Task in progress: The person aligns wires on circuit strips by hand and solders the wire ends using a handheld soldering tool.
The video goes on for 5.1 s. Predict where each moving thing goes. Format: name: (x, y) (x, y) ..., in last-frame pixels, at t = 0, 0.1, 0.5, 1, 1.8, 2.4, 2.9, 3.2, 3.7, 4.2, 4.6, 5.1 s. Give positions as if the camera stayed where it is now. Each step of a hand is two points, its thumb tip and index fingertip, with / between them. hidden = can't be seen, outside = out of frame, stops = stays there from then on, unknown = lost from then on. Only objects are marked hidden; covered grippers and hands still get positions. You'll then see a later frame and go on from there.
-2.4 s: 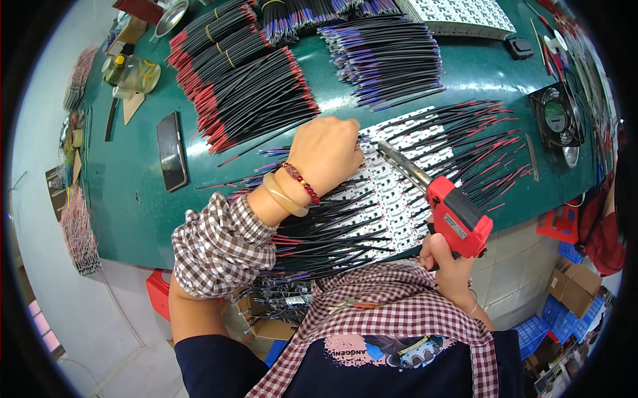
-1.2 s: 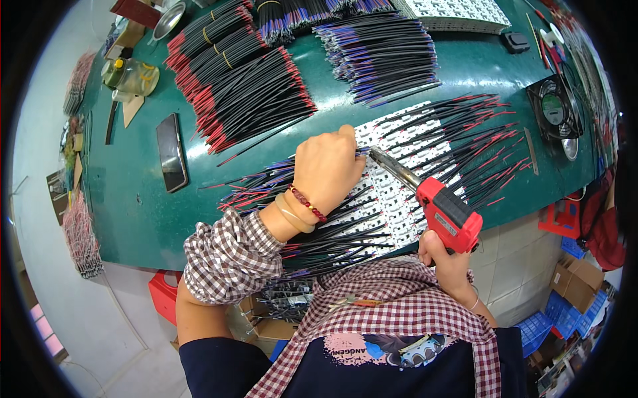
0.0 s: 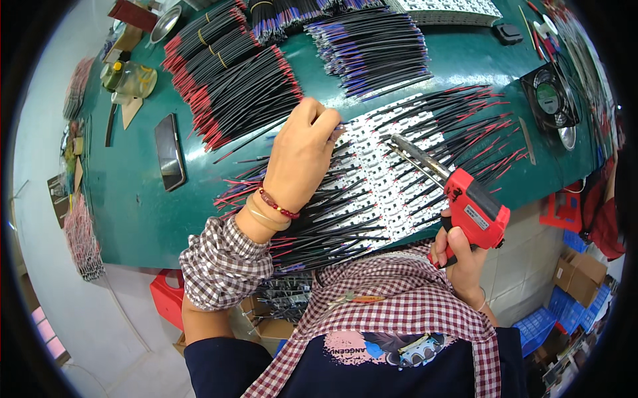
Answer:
red soldering gun: (462, 191) (463, 191) (439, 200) (433, 205) (438, 208) (433, 209) (435, 209) (448, 213) (451, 216) (441, 219) stops
bunch of blue-tipped black wires: (289, 152) (303, 147) (304, 156) (305, 155) (303, 156) (307, 159) (308, 160) (303, 165) (299, 169) (305, 162) (308, 162) (312, 161)
left hand: (339, 126)/(335, 121) (348, 137)/(346, 129) (351, 148)/(342, 144) (353, 145)/(343, 142) (352, 145)/(341, 144) (356, 154)/(347, 149) (354, 155)/(347, 149) (355, 159)/(349, 153) (352, 159)/(345, 153) (356, 157)/(349, 154) stops
right hand: (453, 229)/(447, 210) (453, 229)/(448, 210) (429, 236)/(427, 220) (422, 236)/(420, 252) (423, 241)/(421, 249) (416, 247)/(418, 244) (420, 246)/(420, 246) (431, 245)/(431, 224) (436, 249)/(436, 227) (426, 253)/(426, 232) (417, 256)/(417, 245) (421, 252)/(419, 263)

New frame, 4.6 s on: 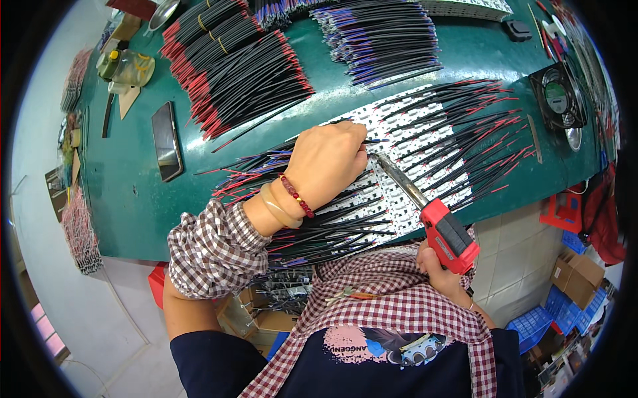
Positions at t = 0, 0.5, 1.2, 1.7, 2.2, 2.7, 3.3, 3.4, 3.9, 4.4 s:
red soldering gun: (438, 219) (441, 217) (441, 220) (440, 220) (463, 223) (454, 228) (445, 227) stops
bunch of blue-tipped black wires: (308, 152) (312, 152) (317, 159) (317, 163) (309, 162) (307, 163) (313, 159) (313, 159) (318, 156) (319, 156)
left hand: (360, 147)/(352, 146) (361, 148)/(353, 148) (363, 156)/(354, 152) (364, 158)/(355, 154) (363, 159)/(358, 152) (361, 163)/(357, 153) (368, 161)/(363, 157) stops
right hand: (418, 253)/(419, 241) (423, 250)/(421, 261) (426, 253)/(425, 238) (422, 251)/(420, 257) (442, 254)/(445, 230) (436, 258)/(431, 262) (427, 258)/(424, 267) stops

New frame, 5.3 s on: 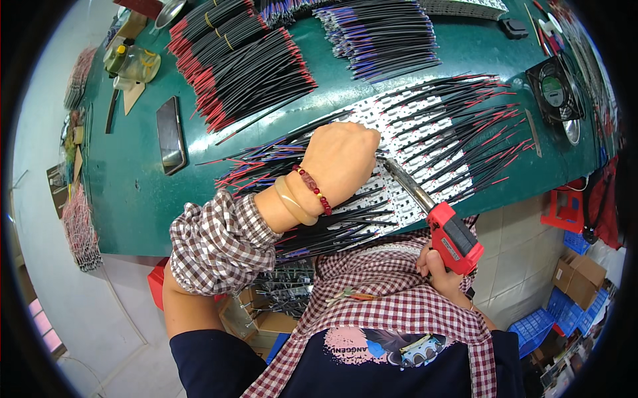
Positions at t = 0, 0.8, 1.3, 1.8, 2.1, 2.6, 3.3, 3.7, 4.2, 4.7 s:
red soldering gun: (444, 222) (446, 222) (444, 222) (445, 222) (462, 219) (480, 218) (453, 225) (449, 227) (445, 231) (455, 233)
bunch of blue-tipped black wires: hidden (317, 166) (319, 170) (319, 171) (314, 169) (252, 177) (321, 169) (323, 167) stops
right hand: (426, 252)/(422, 262) (429, 253)/(425, 257) (428, 253)/(426, 255) (428, 255)/(429, 238) (442, 252)/(443, 231) (462, 248)/(459, 227) (441, 256)/(436, 262) (433, 259)/(430, 264) (427, 262)/(431, 273) (436, 263)/(433, 269)

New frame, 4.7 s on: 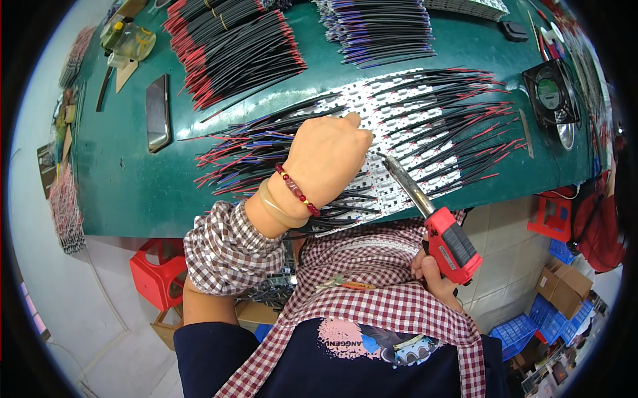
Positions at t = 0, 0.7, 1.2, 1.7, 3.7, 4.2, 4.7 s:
bunch of blue-tipped black wires: (312, 147) (312, 164) stops
left hand: (359, 145)/(351, 147) (360, 157)/(354, 158) stops
right hand: (421, 258)/(418, 264) (414, 258)/(413, 265) (414, 259)/(413, 264) (419, 258)/(420, 239) (417, 262)/(416, 263) (417, 263)/(415, 264) (432, 262)/(425, 261)

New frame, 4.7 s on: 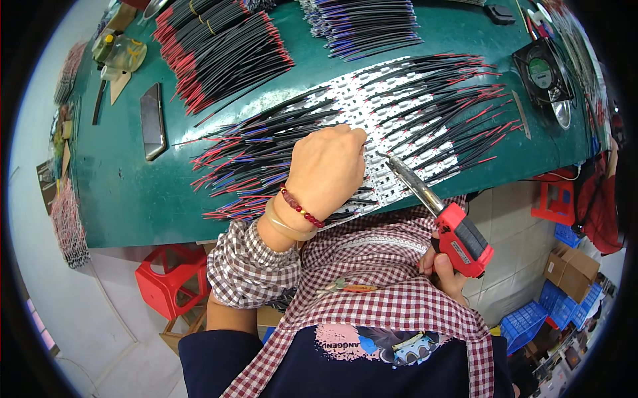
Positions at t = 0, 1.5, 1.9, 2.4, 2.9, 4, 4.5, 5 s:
red soldering gun: (455, 223) (466, 228) (461, 229) (444, 231) (441, 233) (444, 236) (445, 237) (448, 239)
bunch of blue-tipped black wires: (306, 163) (306, 175) (308, 183) (312, 179) (315, 179) (315, 187) stops
left hand: (356, 151)/(352, 150) (355, 174)/(351, 163) (363, 174)/(358, 175) (361, 167)/(358, 167) (362, 168)/(359, 165) (363, 173)/(357, 172) stops
right hand: (437, 255)/(431, 254) (450, 262)/(446, 236) (445, 264)/(441, 245) (427, 265)/(424, 263) (422, 267)/(421, 267) (425, 270)/(424, 264) stops

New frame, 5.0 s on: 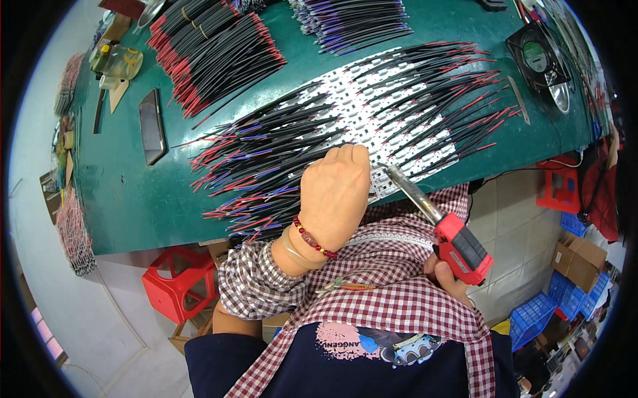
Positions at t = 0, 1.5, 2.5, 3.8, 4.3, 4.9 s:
red soldering gun: (453, 233) (560, 191) (565, 184) (463, 208) (457, 231) (449, 236)
bunch of blue-tipped black wires: hidden hidden outside (291, 173) (313, 190) (320, 182)
left hand: (358, 171)/(355, 169) (349, 106)/(349, 78) outside (334, 165)/(324, 159) (350, 182)/(339, 178) (355, 180)/(347, 174)
right hand: (433, 265)/(428, 261) (548, 210)/(539, 186) (551, 205)/(543, 183) (458, 249)/(444, 239) (445, 266)/(440, 247) (435, 271)/(432, 265)

